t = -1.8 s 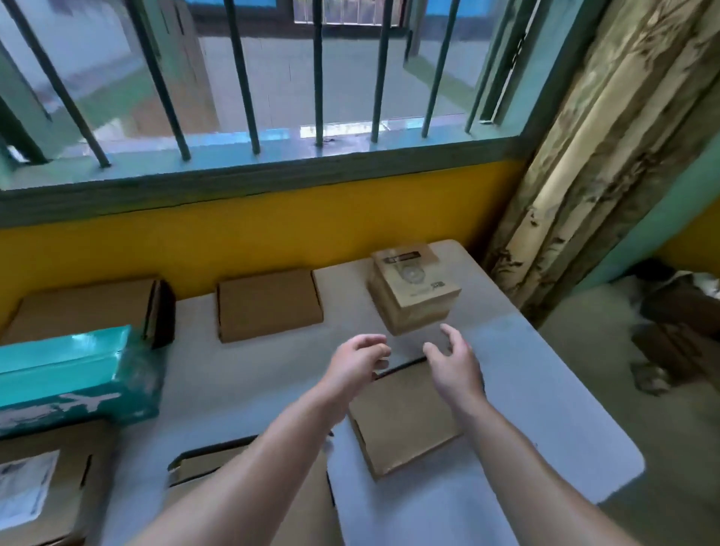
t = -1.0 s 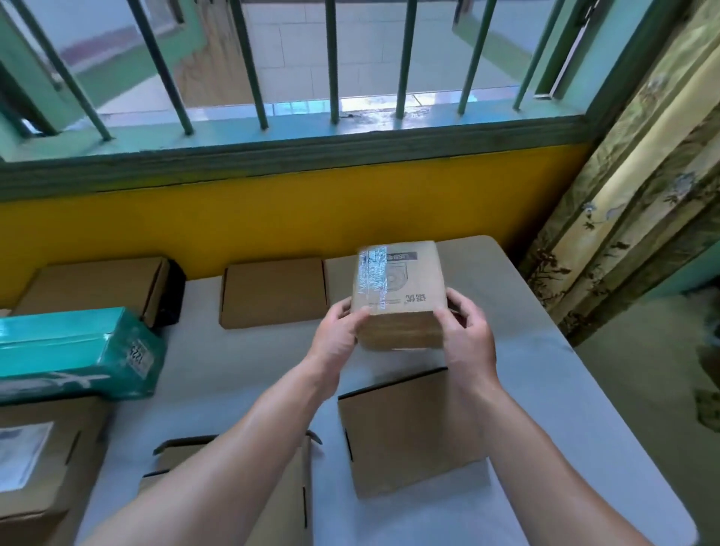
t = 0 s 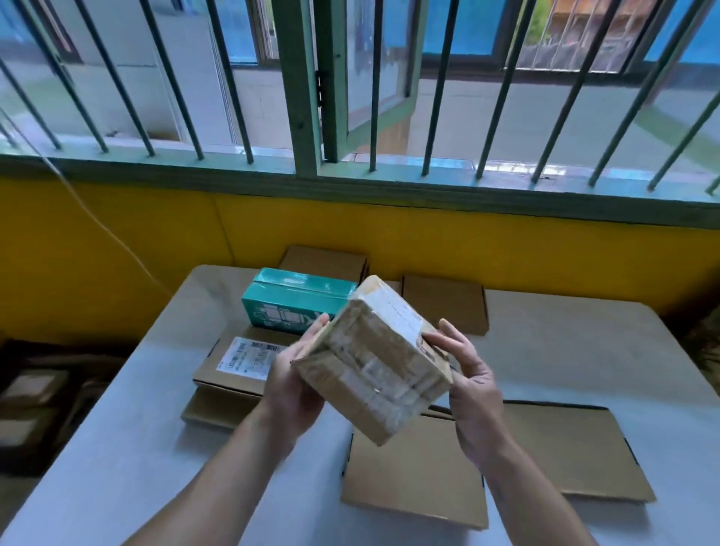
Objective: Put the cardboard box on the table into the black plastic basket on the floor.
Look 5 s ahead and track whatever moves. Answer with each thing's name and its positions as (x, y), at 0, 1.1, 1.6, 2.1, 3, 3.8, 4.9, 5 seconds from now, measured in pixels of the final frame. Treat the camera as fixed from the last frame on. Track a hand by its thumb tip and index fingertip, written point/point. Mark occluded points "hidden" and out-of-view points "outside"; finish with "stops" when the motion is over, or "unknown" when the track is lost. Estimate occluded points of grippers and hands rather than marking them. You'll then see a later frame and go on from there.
taped cube-shaped cardboard box: (374, 360) (373, 363) (351, 366) (321, 371) outside outside (58, 421) (59, 425)
left hand: (327, 335)/(340, 330) (308, 319)/(331, 320) unknown
right hand: (421, 360)/(423, 338) (426, 343)/(436, 345) unknown

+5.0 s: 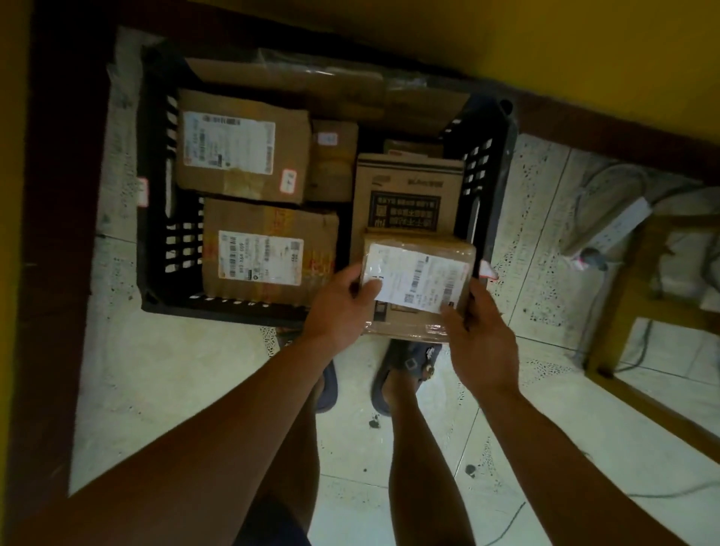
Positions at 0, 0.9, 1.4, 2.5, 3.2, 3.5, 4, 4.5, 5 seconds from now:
taped cube-shaped cardboard box: (415, 286) (421, 292) (445, 314) stops
left hand: (376, 277)/(378, 260) (384, 272)/(394, 261) unknown
right hand: (448, 300)/(458, 274) (510, 313)/(511, 294) unknown

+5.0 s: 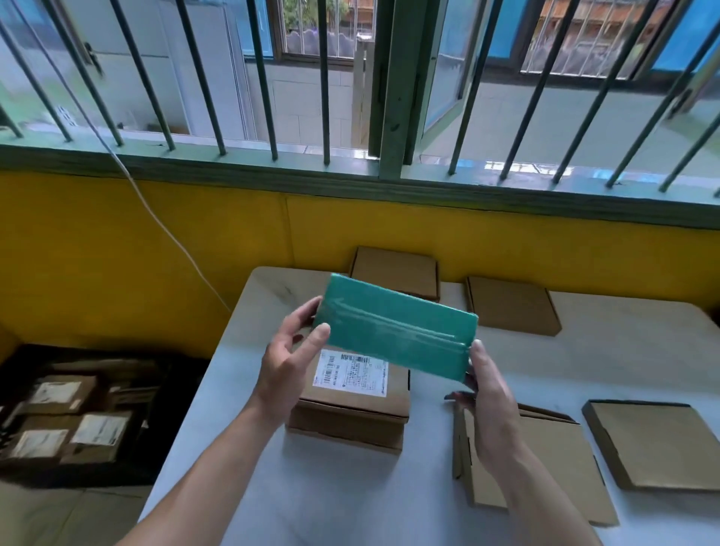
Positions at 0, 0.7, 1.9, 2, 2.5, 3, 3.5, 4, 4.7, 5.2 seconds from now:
teal box with airplane print: (395, 326) (389, 326) (384, 330) (356, 340) (92, 437) outside (5, 369) (77, 374) (128, 370) (123, 369)
left hand: (326, 327)/(325, 297) (320, 314)/(325, 297) (285, 324)/(306, 319) (257, 340)/(279, 328) outside outside outside (33, 369)/(37, 362) (91, 369)/(95, 362) (88, 371)/(92, 363)
right hand: (476, 344)/(450, 337) (468, 340)/(465, 319) (480, 315)/(456, 321) (447, 323)/(426, 324) (139, 392)/(128, 403) outside (31, 333)/(55, 332) (91, 355)/(102, 354) (139, 368)/(143, 368) (136, 367)/(134, 366)

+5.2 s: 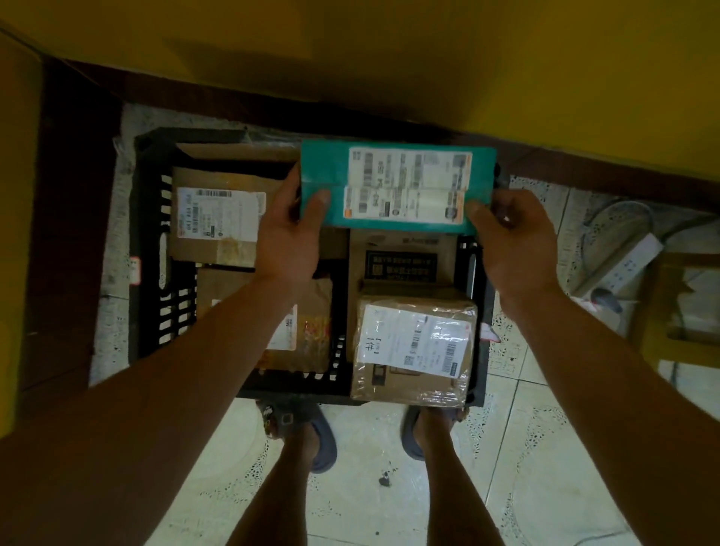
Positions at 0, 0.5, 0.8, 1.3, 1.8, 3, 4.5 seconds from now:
teal box with airplane print: (397, 187) (401, 191) (407, 180) (392, 184) (404, 191) (410, 195) (410, 195)
left hand: (322, 196)/(310, 164) (302, 202)/(298, 176) (374, 245)/(363, 240) (354, 250)/(351, 256) (325, 205)/(337, 188) (634, 396)/(562, 286) unknown
right hand: (470, 201)/(485, 204) (434, 202)/(458, 187) (451, 193)/(459, 184) (430, 199)/(444, 191) (444, 191)/(461, 182) unknown

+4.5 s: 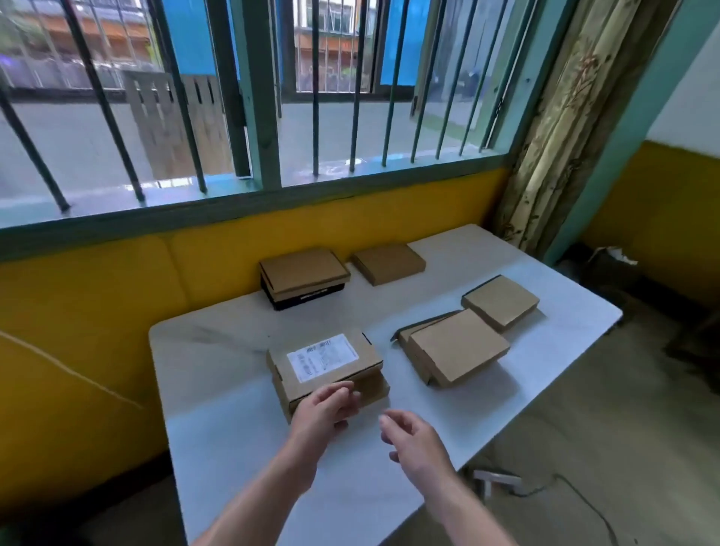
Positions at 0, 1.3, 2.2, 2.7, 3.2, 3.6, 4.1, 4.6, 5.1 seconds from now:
flat cardboard mailer box with label: (324, 360) (344, 291) (302, 358) outside outside outside outside outside outside
left hand: (348, 393)/(356, 388) (318, 313)/(292, 295) (273, 388)/(249, 376) outside outside outside outside outside outside
right hand: (382, 415)/(378, 415) (392, 282)/(385, 271) (358, 321)/(351, 314) outside outside outside outside outside outside

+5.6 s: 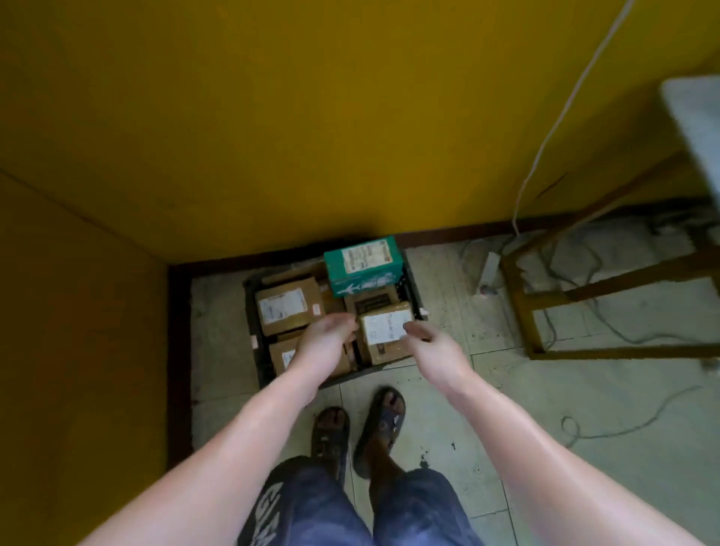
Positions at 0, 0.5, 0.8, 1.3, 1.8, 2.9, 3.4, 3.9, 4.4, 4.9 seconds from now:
left hand: (351, 320)/(358, 315) (704, 315)/(709, 316) outside outside outside outside outside outside outside outside
right hand: (403, 334)/(401, 322) outside outside outside outside outside outside outside outside outside

